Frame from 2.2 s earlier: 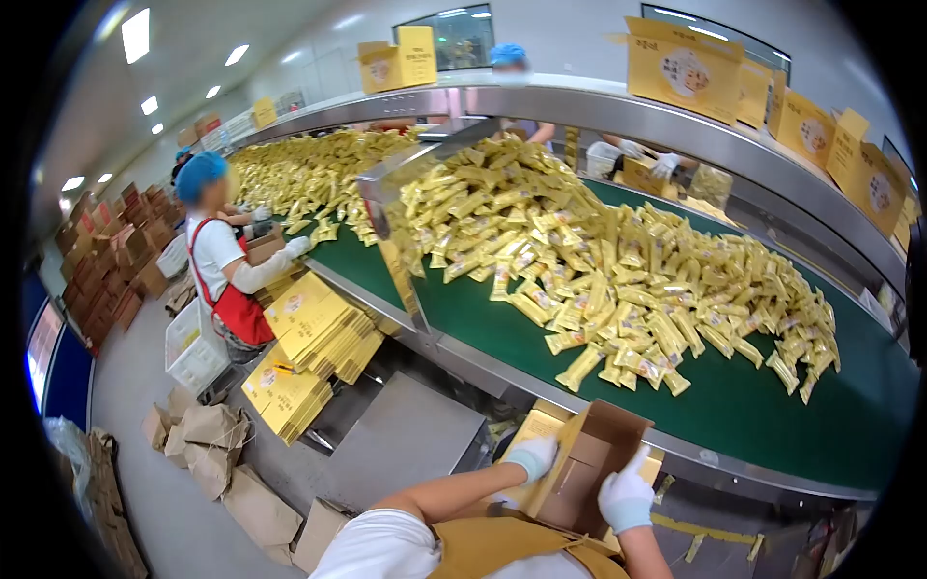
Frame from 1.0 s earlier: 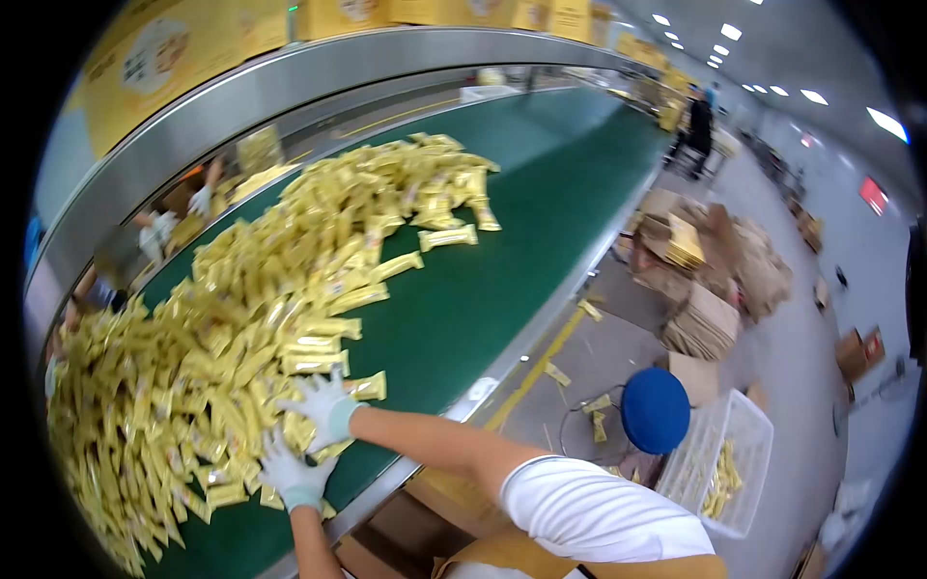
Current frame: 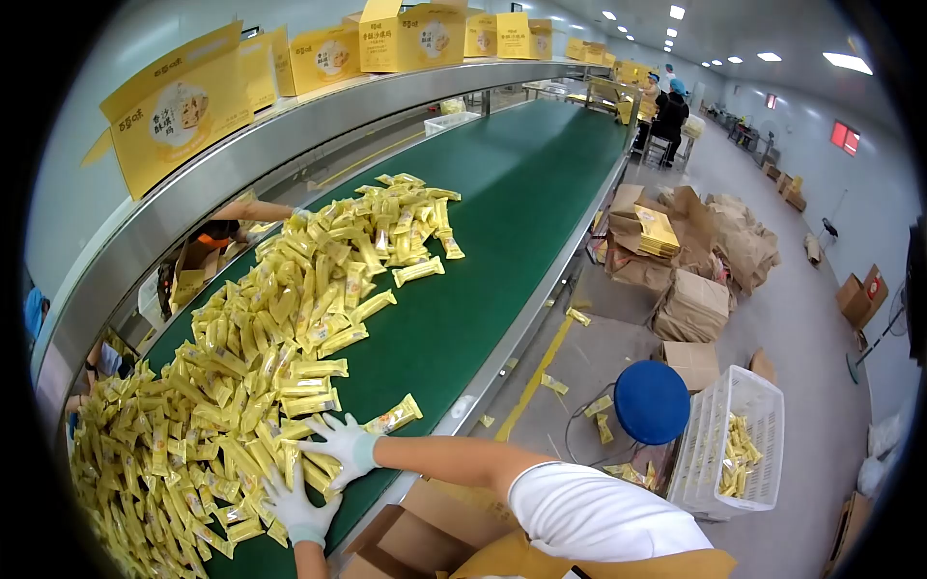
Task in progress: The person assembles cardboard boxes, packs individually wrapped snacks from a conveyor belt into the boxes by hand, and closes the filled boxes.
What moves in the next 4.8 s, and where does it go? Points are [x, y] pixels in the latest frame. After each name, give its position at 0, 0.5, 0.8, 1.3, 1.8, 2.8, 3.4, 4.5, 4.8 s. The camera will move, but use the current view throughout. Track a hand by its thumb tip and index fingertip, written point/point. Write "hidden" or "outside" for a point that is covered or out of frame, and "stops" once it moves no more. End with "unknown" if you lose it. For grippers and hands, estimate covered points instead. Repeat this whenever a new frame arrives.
bunch of yellow snack packets: hidden hidden hidden hidden [309, 556] [298, 482] [311, 534] [287, 489] [308, 522]
bunch of yellow snack packets: hidden hidden hidden hidden [368, 441] [311, 450] [367, 443] [355, 405] [390, 428]
left hand: [338, 502]/[292, 464] [345, 528]/[322, 496] [336, 534]/[303, 506] [340, 535]/[299, 510] [315, 568]/[295, 551] [318, 490]/[289, 488] [336, 540]/[284, 516] [309, 493]/[288, 481] [335, 536]/[287, 513]
right hand: [339, 488]/[301, 443] [362, 486]/[329, 462] [371, 435]/[364, 400] [386, 446]/[370, 421] [388, 450]/[367, 431] [324, 463]/[318, 441] [385, 464]/[360, 421] [365, 433]/[361, 392] [407, 444]/[382, 412]

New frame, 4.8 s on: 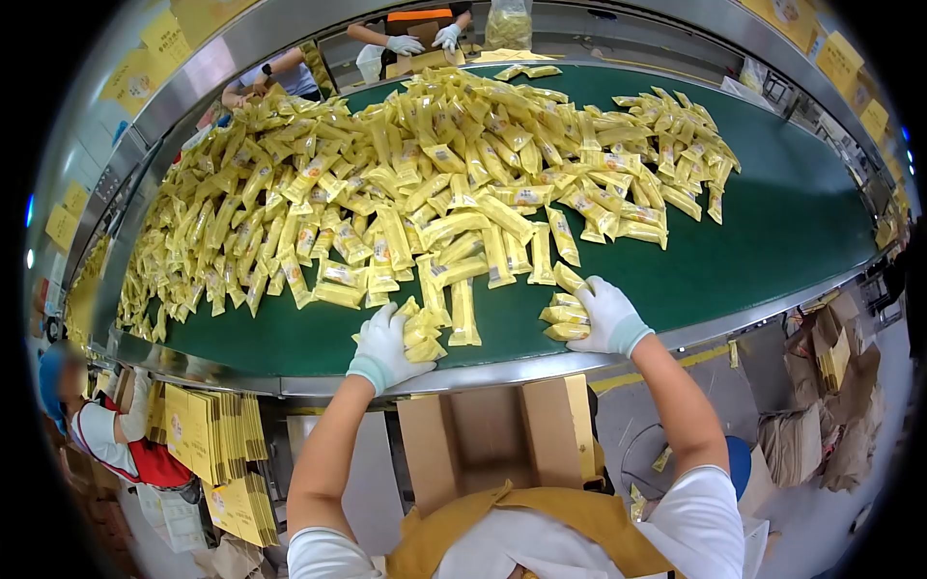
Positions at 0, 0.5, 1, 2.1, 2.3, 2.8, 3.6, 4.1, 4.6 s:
bunch of yellow snack packets: [413, 333] [412, 341] [368, 369] [488, 413] [489, 410] [486, 410] stops
bunch of yellow snack packets: [569, 314] [585, 304] [493, 451] [483, 473] [482, 472] [487, 468] [494, 463] stops
bunch of yellow snack packets: hidden hidden hidden hidden hidden hidden [516, 277] [541, 294] [544, 295]
left hand: [429, 365]/[403, 312] [432, 371]/[387, 314] [374, 397]/[369, 335] [494, 431]/[502, 388] [488, 437]/[507, 385] [489, 457]/[503, 402] [453, 327]/[464, 285] [451, 331]/[464, 306] [464, 301]/[458, 269]
right hand: [574, 342]/[578, 296] [575, 343]/[606, 272] [526, 478]/[485, 423] [483, 470]/[483, 460] [485, 470]/[488, 460] [498, 493]/[495, 475] [515, 306]/[505, 249] [522, 303]/[522, 277] [534, 335]/[540, 310]

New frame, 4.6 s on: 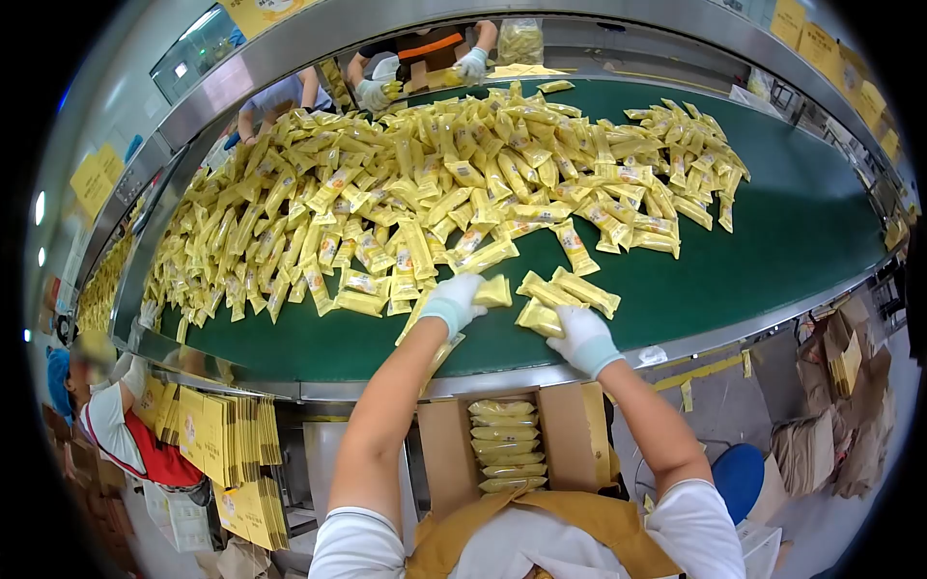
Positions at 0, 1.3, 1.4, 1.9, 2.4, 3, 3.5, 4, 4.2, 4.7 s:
bunch of yellow snack packets: [471, 297] [436, 344] [431, 315] [460, 327] [389, 345] [514, 428] [513, 422] [502, 420] stops
bunch of yellow snack packets: [562, 304] [576, 283] [583, 290] [571, 323] [533, 404] [498, 478] [501, 479] [509, 469] stops
left hand: [485, 310]/[478, 278] [446, 376]/[423, 328] [453, 343]/[435, 311] [472, 367]/[447, 296] [403, 367]/[396, 325] [522, 449]/[519, 397] [510, 453]/[521, 410] [445, 283]/[414, 244] [444, 288]/[431, 250] [437, 339]/[438, 316]
right hand: [552, 342]/[558, 318] [564, 303]/[586, 267] [569, 309]/[587, 285] [574, 353]/[577, 307] [556, 439]/[548, 396] [513, 487]/[495, 462] [526, 494]/[516, 476] [572, 244]/[589, 209] [557, 255]/[571, 223] [566, 336]/[573, 317]

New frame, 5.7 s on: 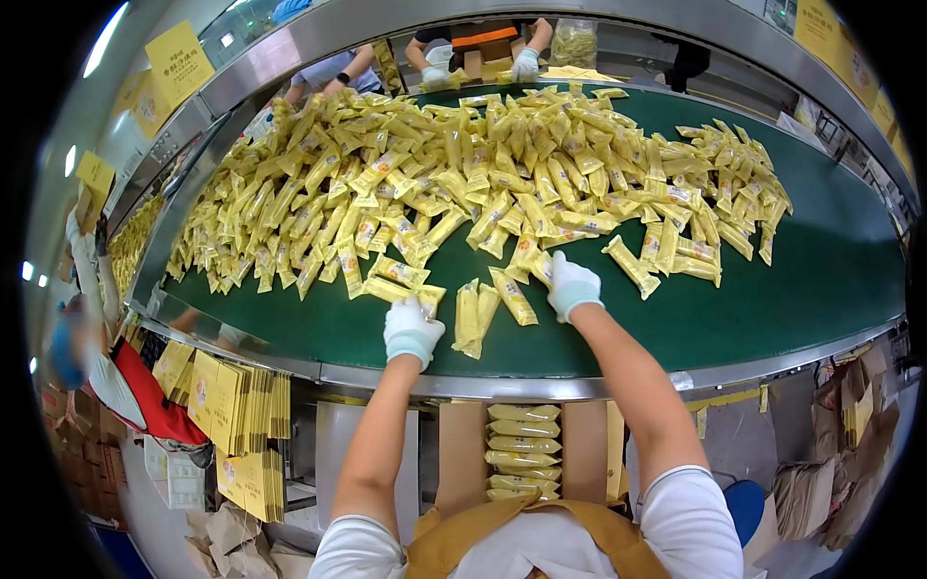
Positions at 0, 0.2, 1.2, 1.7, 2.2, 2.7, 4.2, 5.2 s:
yellow cardboard box: [523, 452] [523, 452] [523, 452] [523, 452] [523, 452] [523, 452] [561, 374] hidden
bunch of yellow snack packets: [423, 303] [439, 302] [480, 321] [475, 345] [445, 370] [532, 446] hidden hidden
bunch of yellow snack packets: [545, 269] [564, 282] [585, 326] [592, 329] [521, 486] [514, 505] hidden hidden
left hand: [436, 322]/[421, 308] [451, 309]/[441, 308] [496, 349]/[477, 296] [483, 376]/[468, 314] [460, 410]/[443, 345] [542, 477]/[540, 418] [536, 443]/[477, 383] [531, 113]/[499, 64]
right hand: [557, 288]/[561, 268] [580, 305]/[580, 281] [580, 357]/[599, 306] [589, 363]/[609, 301] [534, 507]/[509, 461] [535, 517]/[520, 490] [641, 364]/[653, 376] [587, 20]/outside

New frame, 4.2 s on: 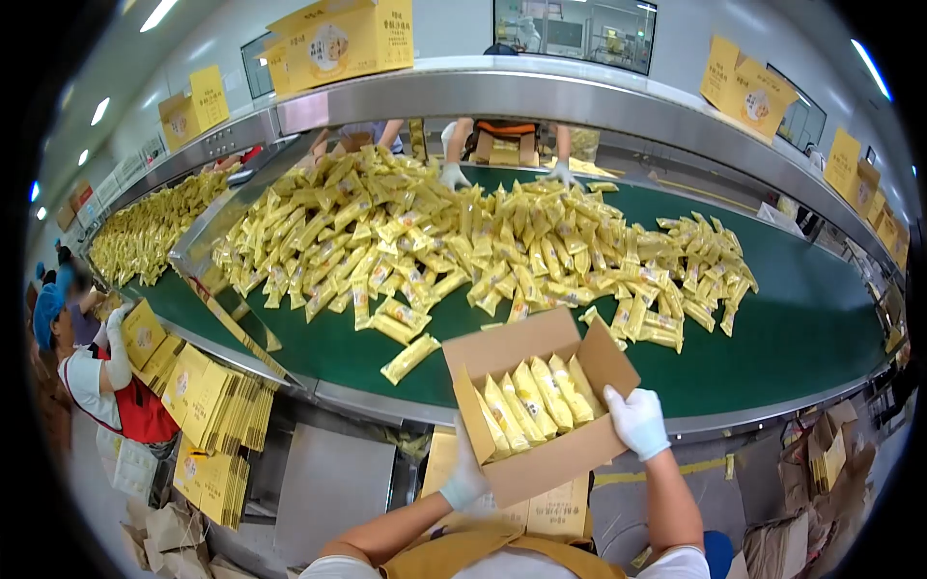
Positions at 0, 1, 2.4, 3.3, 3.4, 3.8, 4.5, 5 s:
yellow cardboard box: [539, 405] hidden [686, 69] [686, 69] [686, 69] [686, 69] hidden hidden
yellow cardboard box: [521, 510] [521, 510] [571, 495] [510, 493] [509, 491] [511, 491] [524, 473] [503, 489]
left hand: [514, 461]/[466, 408] [540, 196]/[523, 157] [475, 549]/[507, 542] [516, 483]/[532, 449] [516, 484]/[520, 445] [509, 538]/[541, 472] [469, 470]/[501, 457] [471, 465]/[466, 470]
right hand: [606, 392]/[617, 406] [588, 134]/[603, 97] [648, 465]/[652, 448] [549, 542]/[554, 481] [542, 523]/[578, 451] [543, 490]/[578, 442] [584, 480]/[597, 451] [514, 496]/[550, 448]

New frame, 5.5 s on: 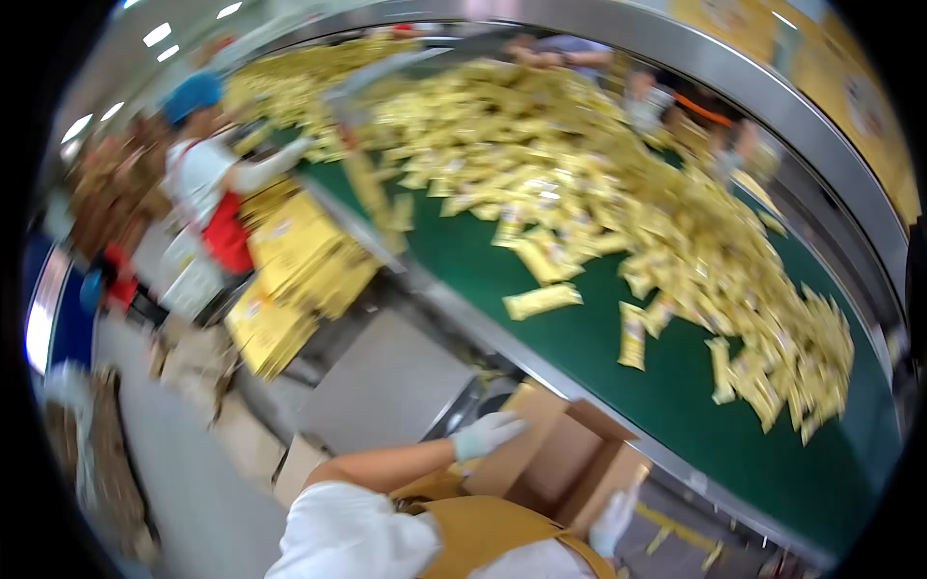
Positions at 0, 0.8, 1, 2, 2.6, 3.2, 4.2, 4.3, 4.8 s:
bunch of yellow snack packets: hidden hidden hidden [574, 315] [598, 283] [612, 392] [624, 320] [625, 329] [620, 353]
bunch of yellow snack packets: hidden hidden hidden [693, 412] [681, 382] [671, 382] [670, 363] [670, 379] [680, 418]
left hand: [525, 431]/[520, 426] [636, 261]/[622, 230] [656, 304]/[650, 270] [566, 334]/[562, 297] [601, 305]/[586, 280] [603, 384]/[620, 381] [624, 345]/[617, 313] [625, 353]/[615, 312] [609, 386]/[625, 316]
right hand: [616, 497]/[633, 480] [756, 353]/[769, 354] [705, 332]/[720, 330] [692, 432]/[707, 415] [670, 402]/[688, 401] [682, 391]/[683, 386] [658, 387]/[683, 360] [658, 401]/[682, 375] [663, 441]/[705, 396]

